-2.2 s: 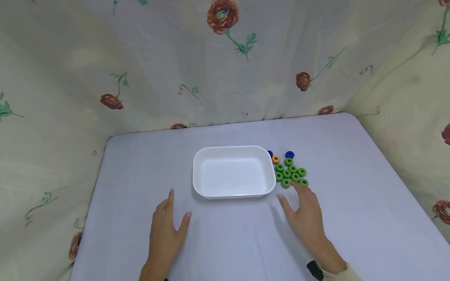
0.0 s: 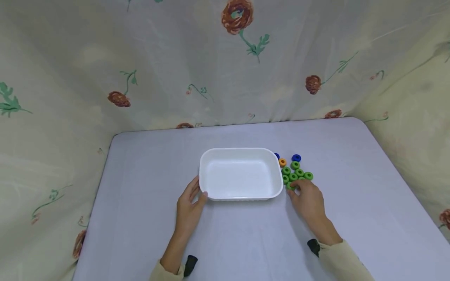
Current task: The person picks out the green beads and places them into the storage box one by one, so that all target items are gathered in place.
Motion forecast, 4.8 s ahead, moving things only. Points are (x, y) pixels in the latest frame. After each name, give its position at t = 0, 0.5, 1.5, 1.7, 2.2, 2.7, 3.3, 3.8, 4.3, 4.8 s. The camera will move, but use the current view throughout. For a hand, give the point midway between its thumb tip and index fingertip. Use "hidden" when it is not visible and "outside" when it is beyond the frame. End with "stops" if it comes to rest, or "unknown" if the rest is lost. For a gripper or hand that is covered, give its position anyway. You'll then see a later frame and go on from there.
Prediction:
green bead: (290, 186) (290, 186) (289, 184) (284, 181) (269, 179) (255, 180) (251, 182) stops
right hand: (291, 186) (290, 186) (290, 183) (284, 182) (269, 181) (256, 181) (255, 184) (253, 180) (254, 175) (275, 166)

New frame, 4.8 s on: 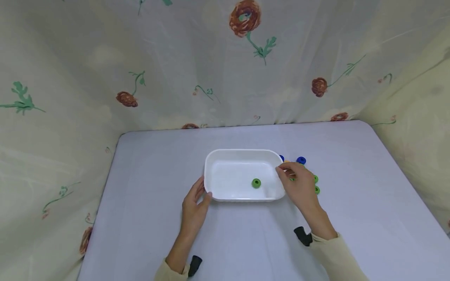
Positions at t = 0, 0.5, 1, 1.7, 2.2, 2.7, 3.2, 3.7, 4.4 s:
right hand: (280, 168) (308, 175) (313, 183) (314, 188) stops

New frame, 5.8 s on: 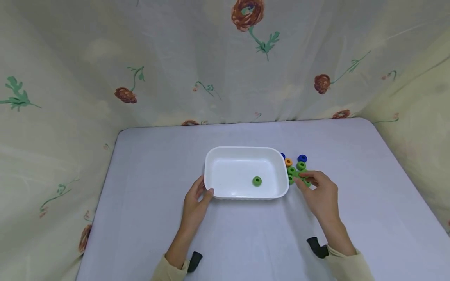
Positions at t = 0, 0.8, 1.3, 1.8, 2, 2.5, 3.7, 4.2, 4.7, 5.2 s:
green bead: (297, 176) (276, 178) (267, 179) (266, 184) (265, 184) (264, 184) stops
right hand: (298, 176) (276, 178) (268, 180) (266, 184) (267, 185) (265, 186) (263, 185) (263, 178) (291, 167) (309, 175)

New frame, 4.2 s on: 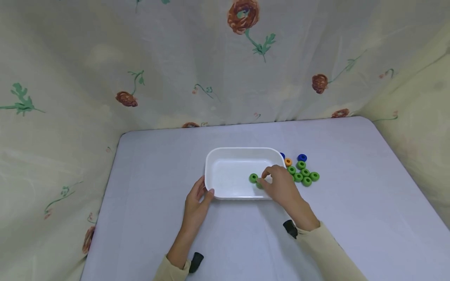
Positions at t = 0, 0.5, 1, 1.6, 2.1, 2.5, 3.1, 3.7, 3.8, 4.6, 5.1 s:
green bead: (307, 181) (307, 181) (307, 181) (307, 181) (306, 182) (306, 182) (306, 182) (305, 182) (305, 182) (305, 178) (297, 172)
right hand: (263, 178) (290, 166) (308, 174) (308, 179) (306, 180) (306, 180) (305, 181) (305, 182) (305, 182) (304, 178) (298, 173)

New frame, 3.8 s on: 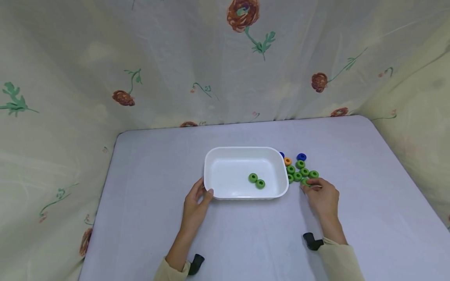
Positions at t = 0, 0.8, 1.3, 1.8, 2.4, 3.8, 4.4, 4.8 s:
green bead: (304, 182) (304, 178) (297, 172) (279, 175) (254, 182) stops
right hand: (304, 181) (303, 177) (297, 172) (280, 176) (257, 183) (255, 184) (255, 182) (255, 178)

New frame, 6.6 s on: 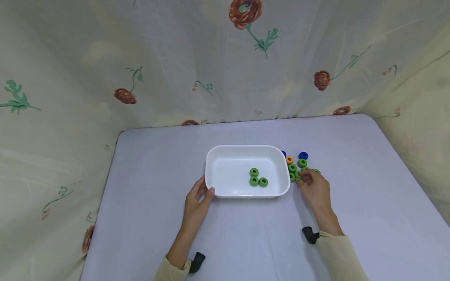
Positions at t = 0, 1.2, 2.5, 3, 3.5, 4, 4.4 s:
green bead: (300, 175) (299, 176) (302, 175) (301, 169) (287, 167) (264, 170) (250, 178)
right hand: (299, 174) (299, 175) (301, 175) (301, 170) (289, 168) (266, 172) (253, 179)

